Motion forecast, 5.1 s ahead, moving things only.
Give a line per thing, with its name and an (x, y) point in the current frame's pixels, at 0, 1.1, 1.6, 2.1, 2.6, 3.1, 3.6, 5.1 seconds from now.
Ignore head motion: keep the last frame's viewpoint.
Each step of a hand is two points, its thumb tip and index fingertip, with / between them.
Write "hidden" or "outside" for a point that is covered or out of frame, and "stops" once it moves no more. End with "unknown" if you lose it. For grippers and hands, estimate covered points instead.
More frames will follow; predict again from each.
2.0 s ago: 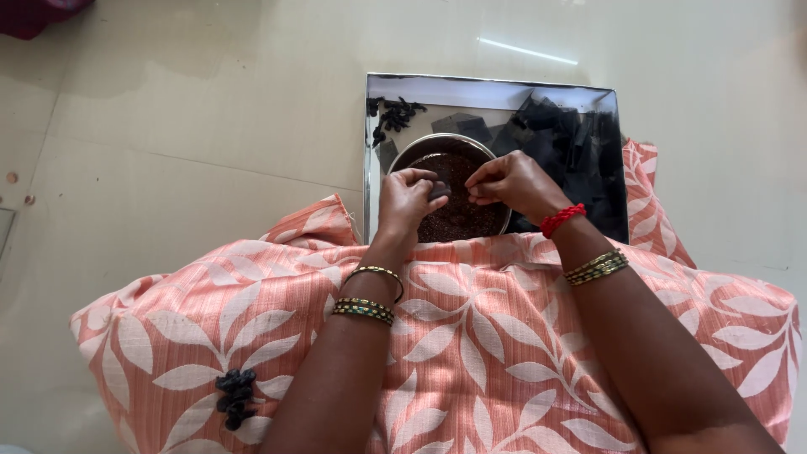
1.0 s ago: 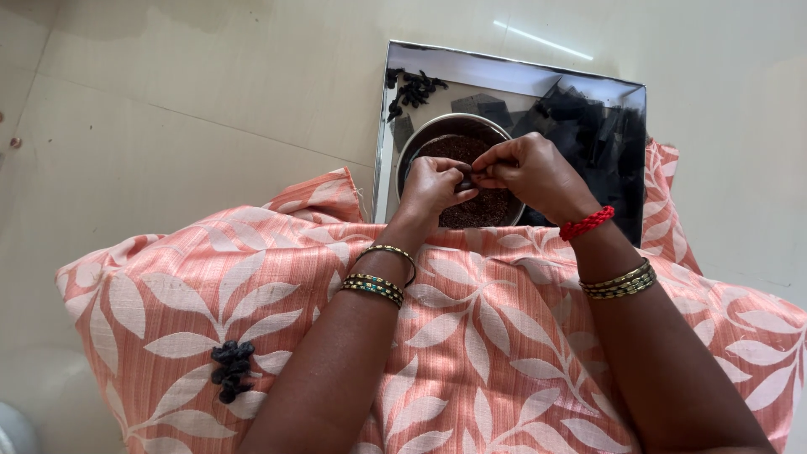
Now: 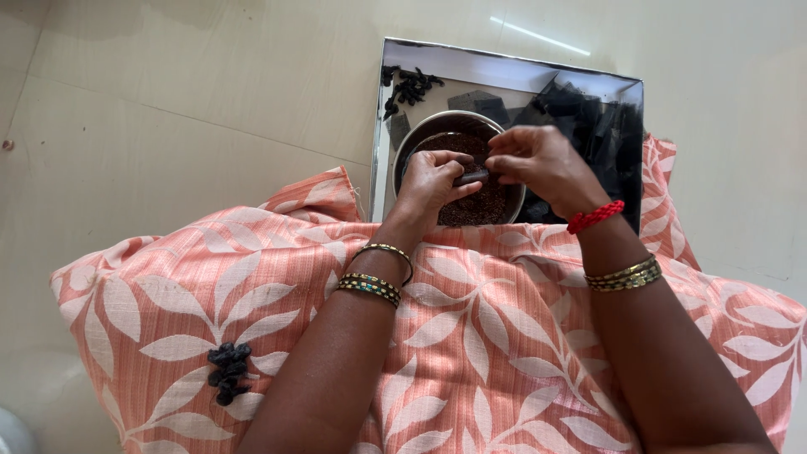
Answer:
black mesh square wrapper: (474, 173) (476, 169) (477, 169) (476, 169) (477, 165) (478, 166) (477, 163) (490, 166)
left hand: (462, 166)/(476, 163) (469, 161)/(473, 162) (468, 163)/(469, 162) (469, 162)/(469, 163) (469, 162)/(468, 164) (473, 166)/(470, 164) (471, 149)/(477, 162) (485, 162)/(485, 163)
right hand: (493, 161)/(491, 147) (483, 162)/(482, 154) (488, 162)/(486, 156) (486, 164)/(485, 158) (483, 163)/(482, 158) (485, 167)/(483, 163) (484, 163)/(479, 158) (496, 169)/(492, 164)

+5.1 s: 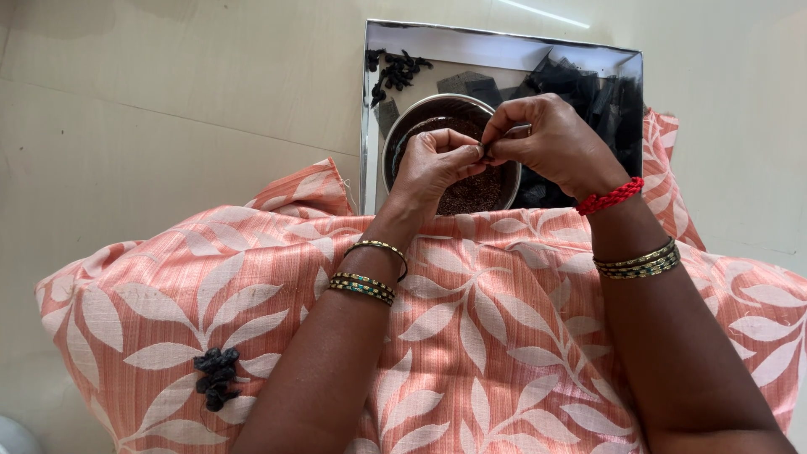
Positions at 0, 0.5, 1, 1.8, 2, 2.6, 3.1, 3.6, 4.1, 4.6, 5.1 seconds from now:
black mesh square wrapper: (484, 151) (482, 143) (483, 132) (484, 142) (488, 141) (492, 151) (495, 153) (493, 159) (499, 146) (489, 149) (498, 136)
left hand: (479, 148)/(479, 149) (472, 140)/(476, 137) (465, 134)/(470, 130) (472, 138)/(479, 134) (477, 140)/(482, 135) (481, 147)/(490, 144) (490, 151)/(490, 148) (482, 152)/(486, 151) (501, 152)/(498, 132) (480, 144)/(485, 141) (496, 143)/(495, 127)
right hand: (489, 154)/(485, 149) (490, 147)/(479, 136) (480, 157)/(466, 117) (486, 140)/(487, 134) (490, 141)/(487, 137) (498, 150)/(493, 144) (499, 145)/(493, 143) (498, 159)/(494, 148) (505, 140)/(502, 132) (500, 147)/(495, 139) (502, 137)/(506, 144)

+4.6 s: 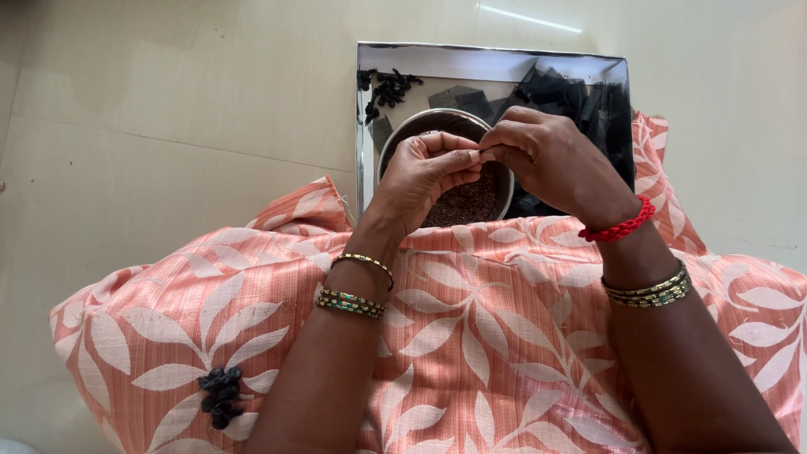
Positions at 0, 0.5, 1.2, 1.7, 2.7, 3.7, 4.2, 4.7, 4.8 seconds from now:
black mesh square wrapper: (480, 155) (489, 142) (474, 148) (490, 145) (489, 136) (491, 145) (502, 144) (492, 145) (490, 144)
left hand: (471, 151)/(476, 148) (488, 150)/(486, 134) (470, 146)/(467, 138) (489, 146)/(487, 141) (480, 139)/(489, 126) (487, 152)/(490, 147) (496, 151)/(501, 138) (478, 140)/(490, 141) (481, 142)/(489, 140)
right hand: (491, 154)/(486, 146) (493, 143)/(497, 150) (483, 153)/(473, 136) (497, 140)/(491, 147) (497, 134)/(498, 133) (495, 148)/(494, 152) (505, 144)/(500, 151) (502, 145)/(502, 138) (500, 145)/(501, 140)

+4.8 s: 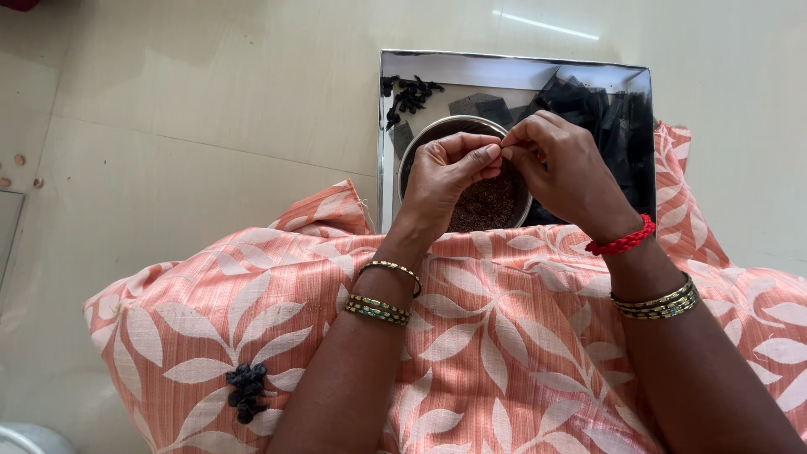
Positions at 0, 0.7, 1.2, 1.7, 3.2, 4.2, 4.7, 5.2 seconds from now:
black mesh square wrapper: (501, 149) (507, 148) (501, 146) (498, 145) (433, 90) (436, 79) stops
left hand: (492, 147)/(500, 144) (505, 153)/(507, 134) (486, 141)/(498, 141) (487, 145)/(495, 140) (468, 147)/(467, 140) (485, 164)/(487, 159) stops
right hand: (511, 150)/(511, 145) (520, 146)/(513, 152) (511, 146)/(514, 141) (510, 147)/(511, 143) (453, 84)/(449, 83) (539, 180)/(540, 159) (540, 175)/(543, 158) (539, 184)/(533, 171)

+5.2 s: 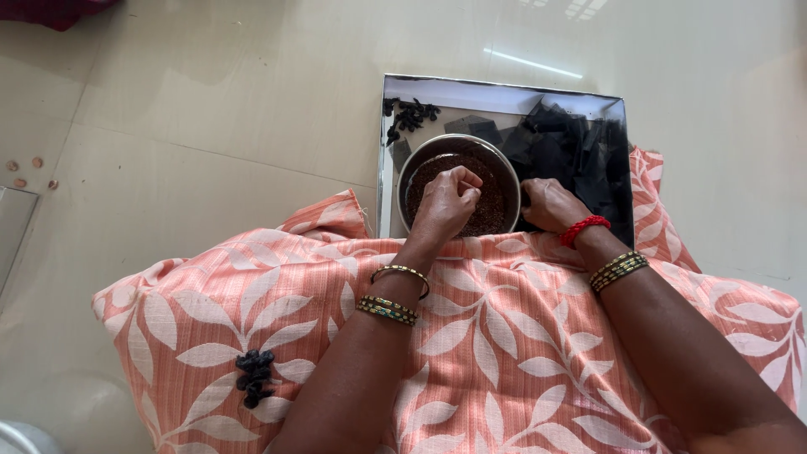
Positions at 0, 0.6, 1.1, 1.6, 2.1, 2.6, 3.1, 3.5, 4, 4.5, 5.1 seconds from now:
black mesh square wrapper: hidden hidden (537, 191) (513, 189) (503, 184) (496, 186) (460, 184) (452, 171) (450, 176) (462, 193) (467, 193)
black mesh square: hidden hidden hidden hidden (553, 157) (536, 162) (544, 155) (575, 161) stops
left hand: (475, 190)/(476, 185) (477, 190)/(478, 184) (476, 190)/(476, 184) (506, 189)/(503, 173) (524, 225)/(516, 205) (493, 187)/(494, 185) (449, 168)/(459, 163) (441, 156)/(448, 154) (440, 161)/(448, 159) (459, 183)/(470, 178) (465, 182)/(478, 180)
right hand: (524, 208)/(518, 197) (514, 211)/(512, 193) (552, 179)/(550, 180) (527, 173)/(524, 171) (566, 154)/(561, 153) (539, 165)/(533, 156) (552, 154)/(545, 142) (460, 221)/(446, 201) (480, 198)/(468, 190) (479, 188)/(469, 180) (489, 186)/(475, 182)

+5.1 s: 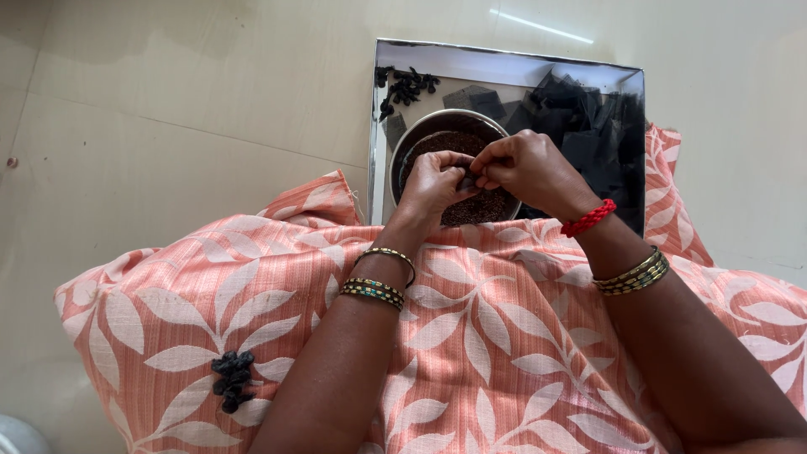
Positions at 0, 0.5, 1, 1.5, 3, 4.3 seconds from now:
black mesh square wrapper: (468, 179) (475, 171) (478, 169) (478, 170) (479, 164) (492, 157)
left hand: (465, 167)/(479, 166) (460, 157)/(474, 151) (468, 161)/(476, 158) (467, 163)/(468, 161) (469, 153)/(479, 155) (489, 157)/(492, 156)
right hand: (491, 173)/(476, 168) (506, 176)/(500, 168) (490, 162)/(488, 159) (485, 163)/(486, 158) (484, 155)/(480, 155) (500, 154)/(496, 150)

